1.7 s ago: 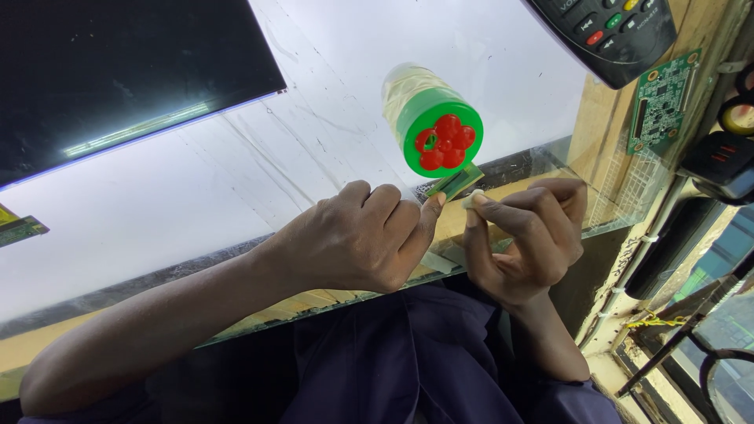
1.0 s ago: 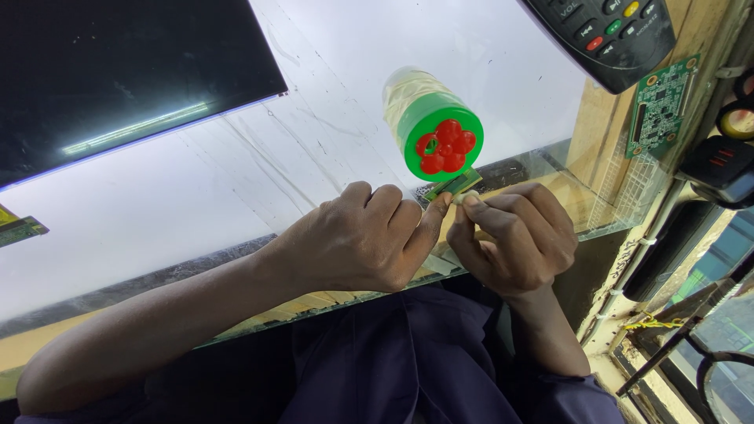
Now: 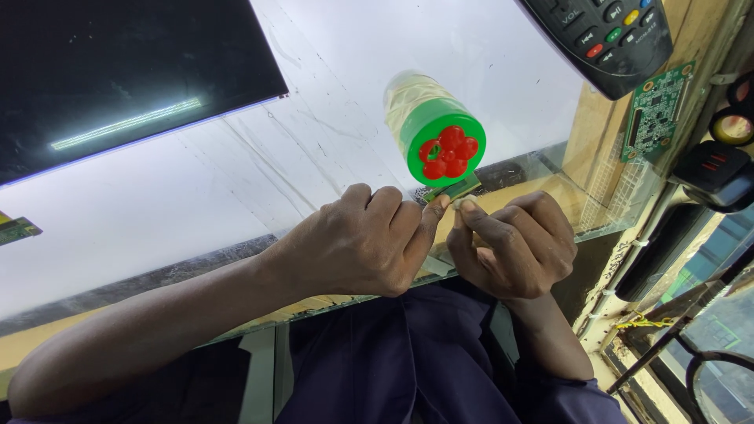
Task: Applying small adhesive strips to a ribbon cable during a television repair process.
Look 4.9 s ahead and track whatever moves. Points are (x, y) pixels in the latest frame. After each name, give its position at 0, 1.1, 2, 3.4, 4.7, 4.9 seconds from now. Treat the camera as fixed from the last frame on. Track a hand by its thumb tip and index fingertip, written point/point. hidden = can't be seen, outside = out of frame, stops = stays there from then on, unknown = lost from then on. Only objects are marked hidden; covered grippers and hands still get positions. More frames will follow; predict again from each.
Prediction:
small white wad of tissue: (459, 204) (465, 207) (460, 193) (508, 210) (508, 264) (507, 263)
left hand: (435, 199)/(426, 200) (434, 198)/(416, 207) (433, 201)/(424, 203) (482, 180)/(482, 170) (507, 273)/(508, 255) (511, 278)/(513, 249)
right hand: (471, 205)/(466, 213) (465, 206)/(463, 218) (470, 210)/(464, 207) (514, 207)/(514, 218) (525, 271)/(494, 243) (524, 262)/(499, 233)

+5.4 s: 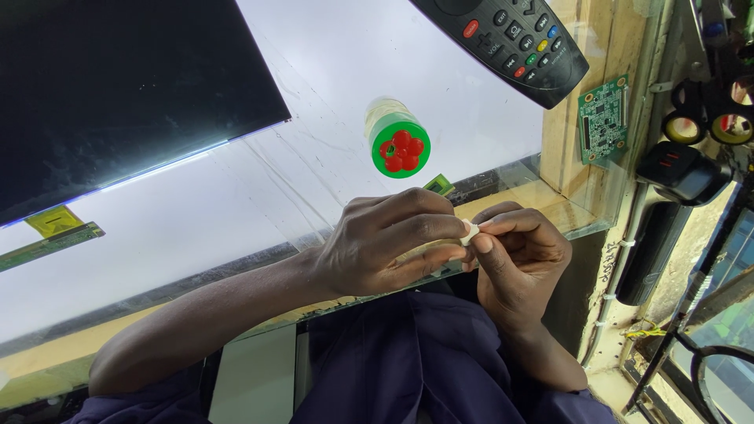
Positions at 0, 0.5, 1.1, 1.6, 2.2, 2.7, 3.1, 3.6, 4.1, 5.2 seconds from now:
small white wad of tissue: (469, 232) (467, 239) (465, 229) (462, 240) (476, 200) hidden hidden hidden hidden hidden
left hand: (461, 249)/(467, 229) (455, 241)/(462, 221) (449, 250)/(472, 242) (451, 250)/(456, 229) (444, 208)/(461, 199) (428, 189)/(462, 176) (422, 187)/(457, 172) (422, 188)/(450, 178) (417, 184)/(449, 175) (417, 191)/(450, 171)
right hand: (476, 236)/(482, 234) (459, 253)/(474, 218) (458, 242)/(474, 225) (459, 248)/(470, 226) (485, 199)/(485, 212) (455, 204)/(458, 214) (435, 204)/(447, 218) (435, 209)/(447, 220) (433, 209)/(448, 222) (433, 206)/(442, 217)

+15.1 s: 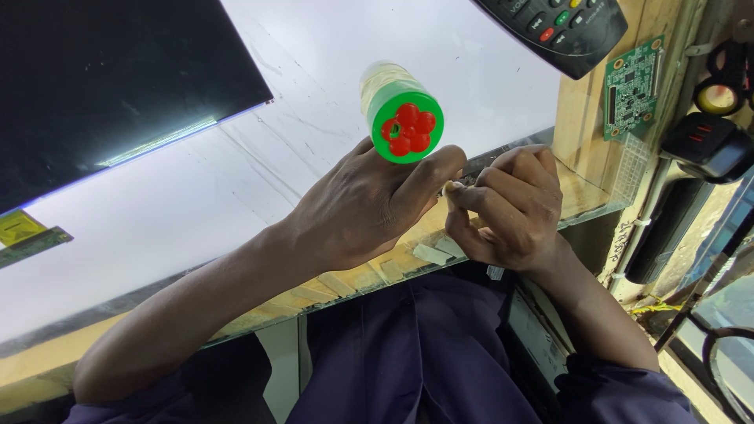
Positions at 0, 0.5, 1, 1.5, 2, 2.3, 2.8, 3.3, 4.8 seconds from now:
small white wad of tissue: (452, 186) (450, 184) (448, 184) (447, 185) (455, 185) (461, 185) (466, 187) (469, 183) (453, 175)
left hand: (426, 180)/(455, 169) (424, 179)/(456, 170) (424, 179)/(456, 171) (424, 180)/(455, 170) (427, 179)/(454, 171) (426, 181)/(454, 176) (423, 181)/(466, 166) (454, 204)/(450, 212) (431, 213)/(438, 199)
right hand: (455, 185)/(463, 200) (453, 182)/(462, 198) (450, 182)/(461, 199) (453, 182)/(465, 200) (457, 179)/(465, 199) (466, 183)/(473, 200) (477, 185)/(475, 195) (476, 182)/(477, 193) (454, 175)/(463, 189)

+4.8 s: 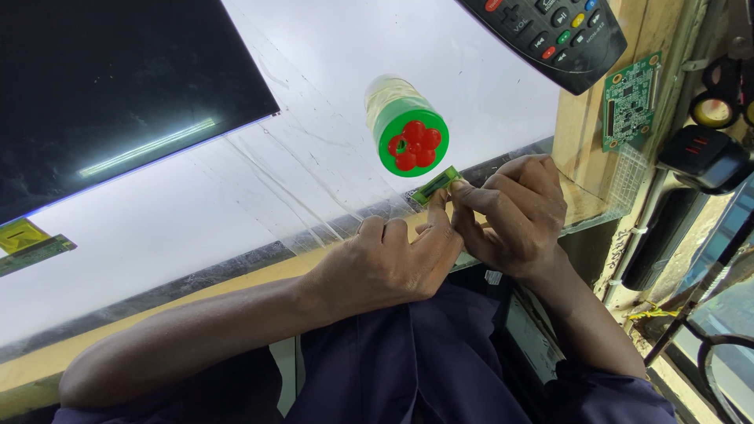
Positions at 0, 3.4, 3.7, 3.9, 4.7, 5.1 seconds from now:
small white wad of tissue: (455, 185) hidden (592, 180) (444, 200) stops
left hand: (434, 223)/(441, 209) (397, 237)/(411, 231) (395, 236)/(403, 226) (390, 253)/(400, 233) (392, 239)/(392, 242) (397, 238)/(396, 241)
right hand: (456, 185)/(465, 199) outside (664, 170)/outside (442, 200)/(454, 212) (446, 195)/(445, 205) (449, 194)/(446, 207)

